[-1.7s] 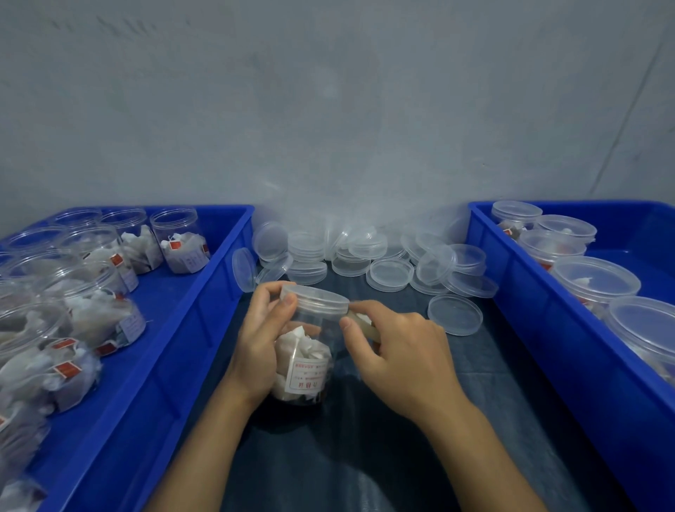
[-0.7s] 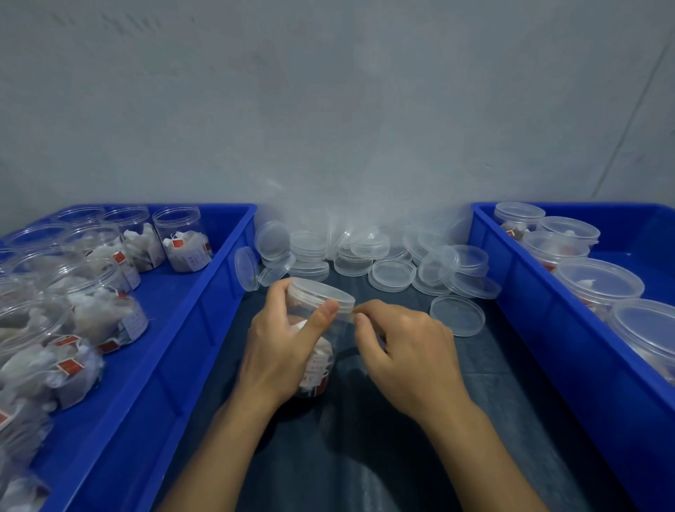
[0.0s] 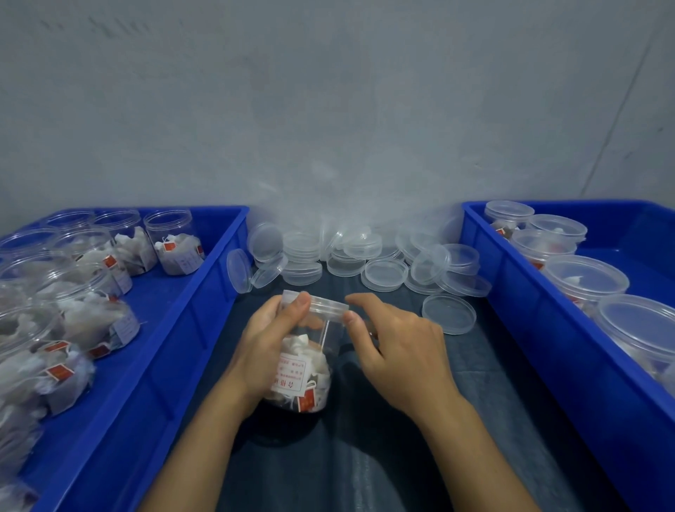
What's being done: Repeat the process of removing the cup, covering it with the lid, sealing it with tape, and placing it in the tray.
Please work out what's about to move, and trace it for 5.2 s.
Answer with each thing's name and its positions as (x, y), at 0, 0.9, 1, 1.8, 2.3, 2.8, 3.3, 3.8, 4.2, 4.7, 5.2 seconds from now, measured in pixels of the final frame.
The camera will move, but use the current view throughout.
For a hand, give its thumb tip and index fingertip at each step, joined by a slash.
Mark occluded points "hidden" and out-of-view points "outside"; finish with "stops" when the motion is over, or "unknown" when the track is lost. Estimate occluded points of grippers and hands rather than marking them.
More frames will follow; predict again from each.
clear lidded jar of tea bags: (306, 353) (308, 353) (307, 352) (314, 364) (317, 357) (309, 354) (313, 357) (313, 355) (308, 353) (311, 353) (308, 346)
roll of clear tape: (368, 333) (387, 329) (389, 329) (375, 346) (372, 339) (368, 333) (368, 336) (366, 342) (362, 336) (368, 333) (371, 330)
left hand: (308, 295)/(314, 307) (311, 289)/(316, 306) (312, 288)/(316, 308) (321, 299)/(326, 324) (316, 294)/(319, 292) (294, 287)/(308, 295) (324, 300)/(316, 298) (331, 309)/(298, 277) (322, 305)/(284, 273) (336, 311)/(292, 275) (344, 317)/(283, 270)
right hand: (351, 314)/(347, 302) (366, 303)/(370, 313) (368, 302)/(373, 313) (358, 314)/(347, 303) (363, 317)/(341, 298) (358, 315)/(346, 294) (355, 318)/(341, 298) (363, 320)/(352, 309) (357, 322)/(353, 324) (359, 315)/(380, 345) (357, 318)/(371, 343)

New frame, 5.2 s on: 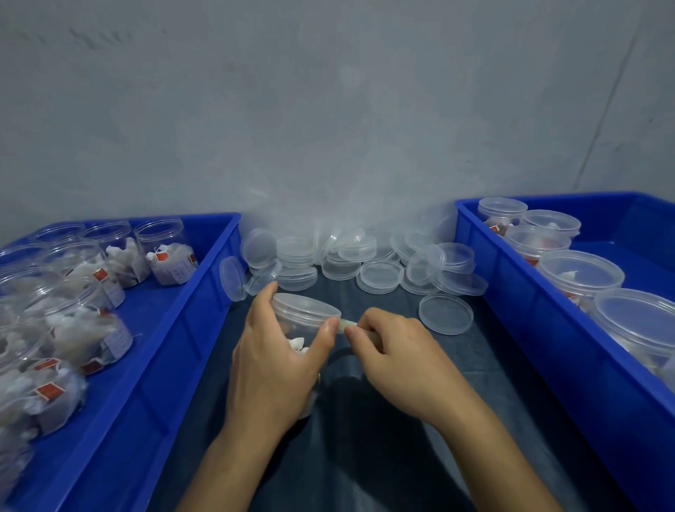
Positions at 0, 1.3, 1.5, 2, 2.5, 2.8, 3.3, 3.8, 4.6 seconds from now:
clear lidded jar of tea bags: (302, 354) (298, 359) (301, 363) (288, 352) (318, 364) (326, 362) (329, 366) stops
roll of clear tape: (366, 335) (362, 334) (368, 334) (407, 305) (373, 340) stops
left hand: (337, 323)/(275, 277) (335, 326)/(289, 299) (325, 329)/(297, 307) (265, 299)/(328, 317) (323, 314)/(311, 310) (315, 311)/(314, 310) (319, 307)/(321, 311) (312, 314)/(319, 312) (305, 314)/(318, 317)
right hand: (351, 324)/(367, 348) (345, 322)/(367, 347) (346, 325)/(369, 349) (433, 285)/(445, 318) (354, 355)/(365, 362) (358, 307)/(344, 282) (342, 324)/(333, 303) (339, 319)/(332, 306) (339, 316)/(328, 307)

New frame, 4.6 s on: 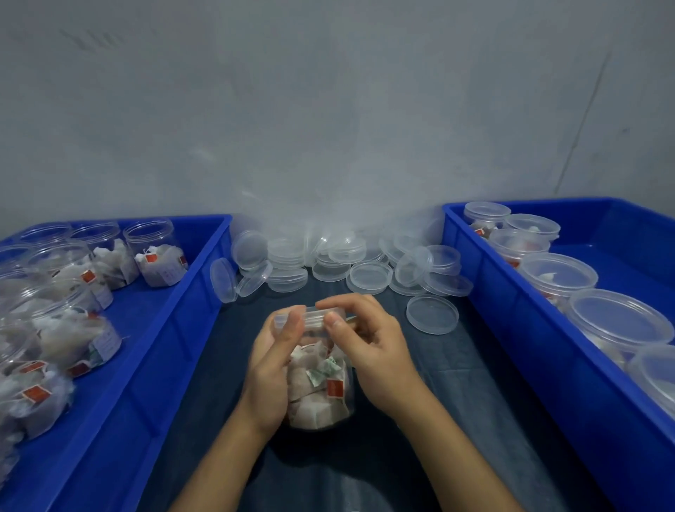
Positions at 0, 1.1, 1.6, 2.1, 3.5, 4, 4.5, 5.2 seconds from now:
clear lidded jar of tea bags: (316, 367) (494, 201) outside (598, 261) hidden hidden hidden (576, 264)
clear jar of tea bags: (74, 330) (74, 330) (74, 330) (74, 330) (74, 330) (71, 332) (147, 224) (274, 310)
left hand: (296, 315)/(308, 318) (460, 228)/(412, 203) (601, 223)/(589, 195) (555, 252)/(549, 241) (221, 319)/(218, 303) unknown
right hand: (328, 317)/(317, 308) (417, 164)/(428, 139) (600, 174)/(619, 143) (569, 243)/(574, 231) (253, 299)/(251, 293) (80, 312)/(58, 304) (179, 211)/(170, 213) (290, 307)/(270, 273)

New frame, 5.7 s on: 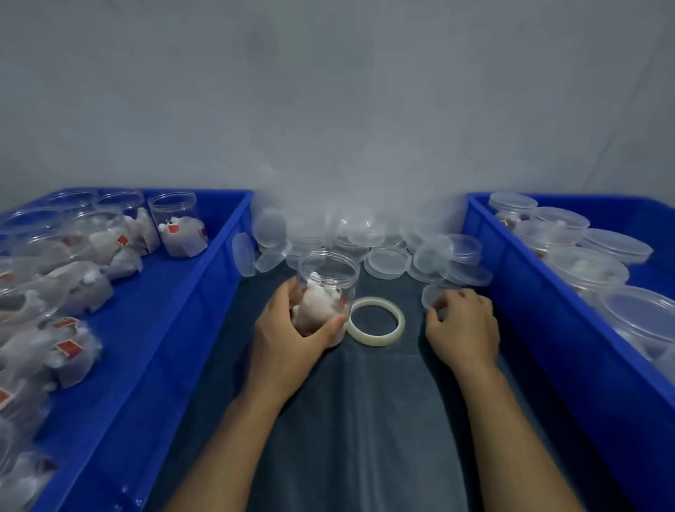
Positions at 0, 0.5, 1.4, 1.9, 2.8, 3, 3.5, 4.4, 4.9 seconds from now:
clear jar of tea bags: (324, 298) (339, 300) (356, 313) (353, 310) (354, 317) stops
clear round plastic lid: (444, 300) (412, 272) (397, 298) (383, 291) (384, 280) (388, 280) (382, 288) (384, 288) (378, 284)
left hand: (344, 318)/(309, 282) (354, 332)/(314, 271) (371, 349)/(342, 275) (362, 336)/(337, 281) (354, 328)/(337, 283) (355, 328)/(337, 285) (355, 328)/(339, 285) (356, 326)/(343, 282) (351, 318)/(340, 285)
right hand: (433, 311)/(438, 312) (450, 259)/(438, 264) (409, 280)/(402, 276) (387, 280)/(379, 272) (385, 283)/(376, 259) (388, 282)/(379, 258) (398, 279)/(374, 262) (403, 282)/(377, 261) (393, 276)/(375, 266)

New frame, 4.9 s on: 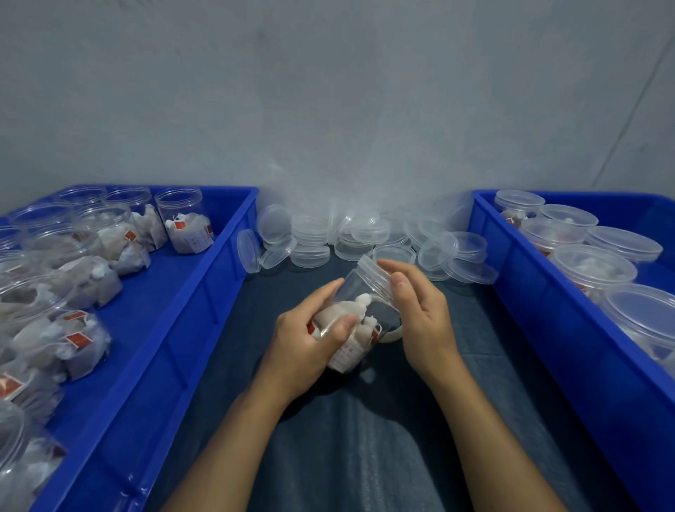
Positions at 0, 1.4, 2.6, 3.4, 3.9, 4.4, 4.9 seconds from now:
clear jar of tea bags: (356, 315) (361, 322) (334, 339) (353, 305) (353, 317) (369, 316) (367, 333)
clear round plastic lid: (381, 280) (387, 286) (372, 286) (388, 283) (375, 269) (374, 266) (390, 278)
left hand: (353, 314)/(343, 281) (358, 320)/(350, 286) (347, 330)/(372, 356) (369, 325)/(341, 284) (329, 283)/(373, 309) (373, 316)/(378, 310) (349, 295)/(394, 334)
right hand: (396, 272)/(378, 262) (398, 279)/(378, 265) (396, 286)/(362, 261) (389, 272)/(376, 268) (397, 265)/(377, 252) (394, 264)/(381, 261) (413, 264)/(376, 258)

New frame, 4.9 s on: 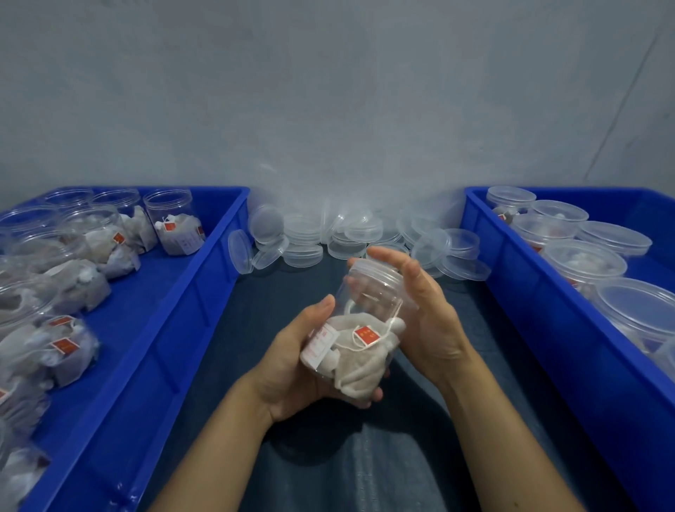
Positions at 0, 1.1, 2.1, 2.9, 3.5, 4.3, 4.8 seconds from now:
roll of clear tape: hidden hidden hidden hidden (367, 317) (359, 266) (357, 275)
clear jar of tea bags: (359, 333) (363, 311) (347, 311) (338, 310) (296, 293) stops
clear round plastic lid: (381, 277) (383, 285) (375, 299) (359, 308) (292, 263) (299, 266) (298, 265)
left hand: (340, 295)/(387, 333) (380, 350)/(360, 293) (363, 348)/(340, 278) (335, 335)/(323, 278) (336, 310)/(286, 283) (325, 288)/(302, 260) (334, 294)/(329, 283)
right hand: (402, 263)/(367, 257) (377, 281)/(370, 249) (367, 286)/(360, 263) (335, 338)/(353, 277) (365, 303)/(363, 298) (349, 288)/(351, 286) (354, 297)/(341, 284)

